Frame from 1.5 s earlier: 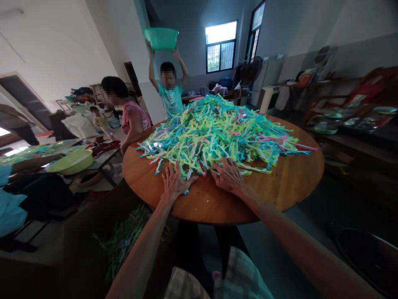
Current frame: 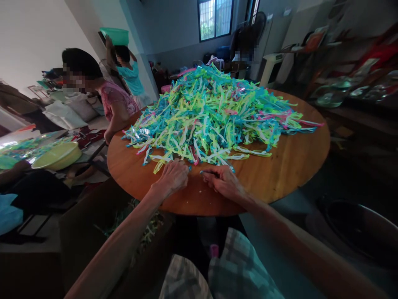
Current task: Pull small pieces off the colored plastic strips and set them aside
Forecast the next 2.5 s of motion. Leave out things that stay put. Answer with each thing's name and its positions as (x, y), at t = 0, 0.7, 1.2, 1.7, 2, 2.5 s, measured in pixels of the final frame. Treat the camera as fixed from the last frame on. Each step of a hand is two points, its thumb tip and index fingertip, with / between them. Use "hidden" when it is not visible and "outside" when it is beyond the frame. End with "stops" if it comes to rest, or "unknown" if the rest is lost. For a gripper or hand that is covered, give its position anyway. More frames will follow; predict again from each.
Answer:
white plastic strip with blue ends: (188, 169) (189, 184) (186, 192) (110, 212) hidden hidden
yellow-green plastic strip: hidden hidden hidden (163, 163) (164, 161) (198, 182)
left hand: (183, 176)/(184, 177) (186, 188)/(187, 191) (180, 193)/(184, 195) (118, 205)/(115, 194) (160, 182)/(162, 166) (191, 185)/(196, 183)
right hand: (203, 174)/(205, 183) (193, 179)/(201, 191) (191, 190)/(199, 200) (169, 168)/(169, 164) (174, 170)/(172, 167) (220, 162)/(219, 159)

